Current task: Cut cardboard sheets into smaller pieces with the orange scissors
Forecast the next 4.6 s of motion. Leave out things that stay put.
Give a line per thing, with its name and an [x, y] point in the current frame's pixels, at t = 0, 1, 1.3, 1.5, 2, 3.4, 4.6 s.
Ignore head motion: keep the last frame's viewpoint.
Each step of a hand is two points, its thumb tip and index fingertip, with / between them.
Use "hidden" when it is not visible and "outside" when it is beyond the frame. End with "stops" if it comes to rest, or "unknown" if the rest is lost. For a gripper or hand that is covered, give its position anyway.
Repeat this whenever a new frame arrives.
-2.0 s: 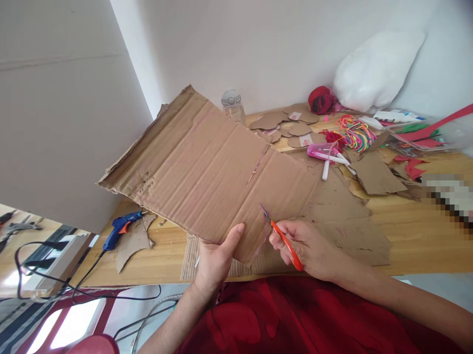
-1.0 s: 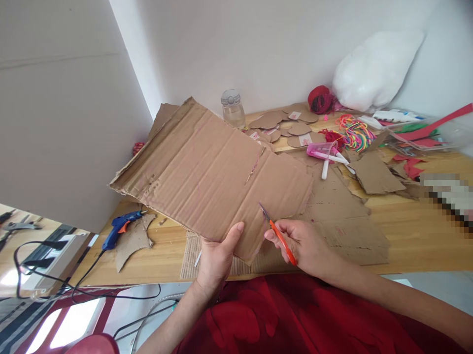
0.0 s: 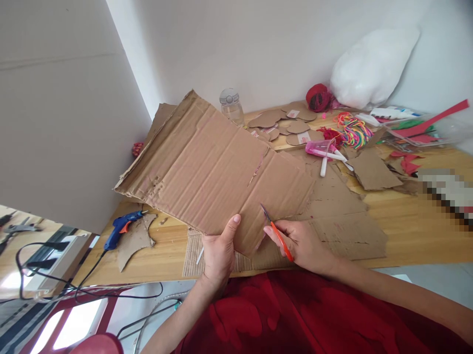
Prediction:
large brown cardboard sheet: [212, 174] [206, 169] [209, 165] [193, 166] [203, 162] [210, 172] [209, 175]
orange-handled scissors: [279, 236] [275, 233] [280, 240] [282, 255] [282, 238] [280, 235] [274, 234]
left hand: [237, 215]/[215, 200] [235, 214]/[214, 200] [233, 214]/[212, 200] [215, 204]/[197, 196] [226, 214]/[204, 198] [235, 220]/[216, 203] [233, 219]/[214, 205]
right hand: [265, 231]/[280, 247] [259, 230]/[279, 244] [264, 235]/[282, 251] [264, 252]/[286, 267] [264, 228]/[279, 255] [262, 227]/[277, 248] [256, 231]/[279, 245]

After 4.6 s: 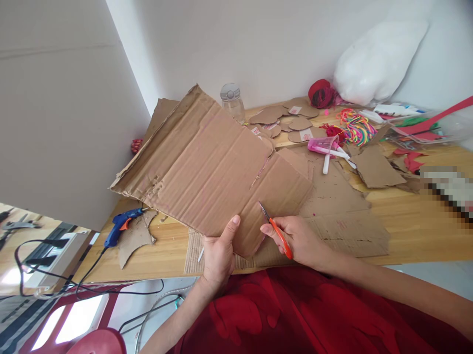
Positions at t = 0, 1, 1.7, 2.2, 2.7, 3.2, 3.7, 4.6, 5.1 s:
large brown cardboard sheet: [211, 172] [213, 174] [207, 170] [209, 170] [199, 160] [207, 171] [212, 176] [217, 181] [213, 173]
right hand: [259, 228]/[282, 243] [264, 221]/[278, 253] [264, 221]/[279, 248] [265, 223]/[279, 249] [268, 213]/[279, 248] [263, 216]/[276, 245] [257, 223]/[277, 240] [264, 215]/[280, 246] [267, 213]/[282, 249]

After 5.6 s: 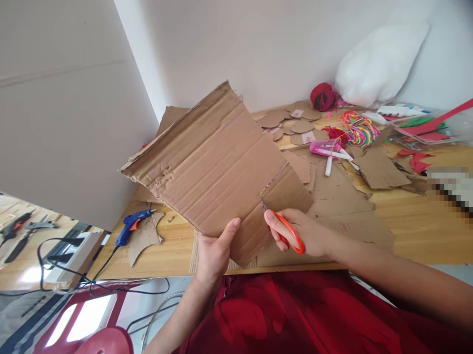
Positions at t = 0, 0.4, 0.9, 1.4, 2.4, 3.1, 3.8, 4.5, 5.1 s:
large brown cardboard sheet: [217, 174] [223, 184] [224, 184] [225, 188] [209, 183] [186, 188] [227, 191] [244, 193] [248, 193]
orange-handled scissors: [285, 228] [280, 227] [283, 227] [280, 226] [280, 230] [283, 235] [285, 239] [288, 238] [291, 239]
left hand: [237, 219]/[221, 203] [233, 214]/[223, 205] [231, 214]/[221, 204] [232, 215]/[228, 210] [221, 211]/[215, 205] [196, 209]/[192, 205] [221, 217]/[222, 213] [232, 225]/[233, 217] [234, 225]/[235, 216]
right hand: [263, 213]/[282, 243] [257, 223]/[280, 236] [264, 215]/[278, 239] [260, 219]/[278, 236] [261, 227]/[277, 244] unknown

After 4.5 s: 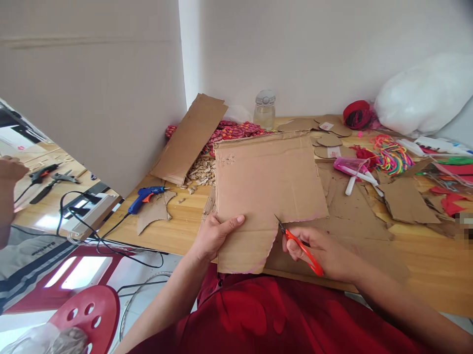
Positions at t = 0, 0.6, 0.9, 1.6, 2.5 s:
large brown cardboard sheet: [262, 192] [266, 193] [265, 192] [274, 192] [271, 204]
orange-handled scissors: [299, 246] [302, 247] [298, 246] [301, 251] [304, 257]
right hand: [283, 244]/[295, 257] [284, 246]/[299, 257] [280, 245]/[302, 256] [280, 251]/[291, 262] [280, 256]/[288, 266]

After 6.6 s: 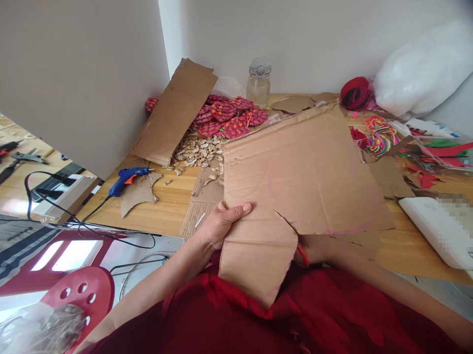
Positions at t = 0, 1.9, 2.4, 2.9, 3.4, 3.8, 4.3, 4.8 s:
large brown cardboard sheet: [296, 194] [272, 181] [241, 166] [248, 172] [230, 149] [237, 150] [235, 152] [234, 154]
orange-handled scissors: [302, 256] hidden [314, 220] [295, 223] [277, 226] [272, 216] [266, 211] [267, 211]
left hand: [252, 206]/[252, 202] [234, 190]/[232, 188] [236, 183]/[236, 181] [225, 182]/[226, 189] [234, 178]/[235, 188] [245, 182]/[244, 187] unknown

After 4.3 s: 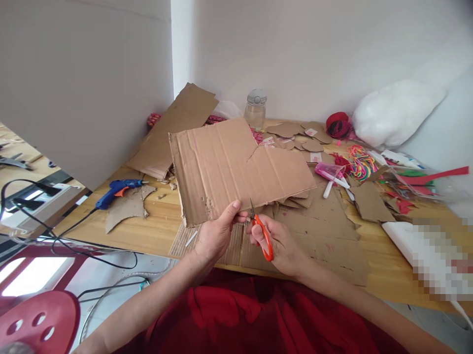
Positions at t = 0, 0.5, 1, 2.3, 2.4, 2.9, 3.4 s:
large brown cardboard sheet: [233, 171] [231, 173] [236, 174] [242, 177] [242, 177] [246, 174] [242, 171]
right hand: [252, 225]/[256, 239] [249, 222]/[257, 239] [250, 218]/[257, 234] [252, 214]/[254, 236] [252, 217]/[254, 235] [254, 219]/[251, 235] [252, 230]/[248, 232]

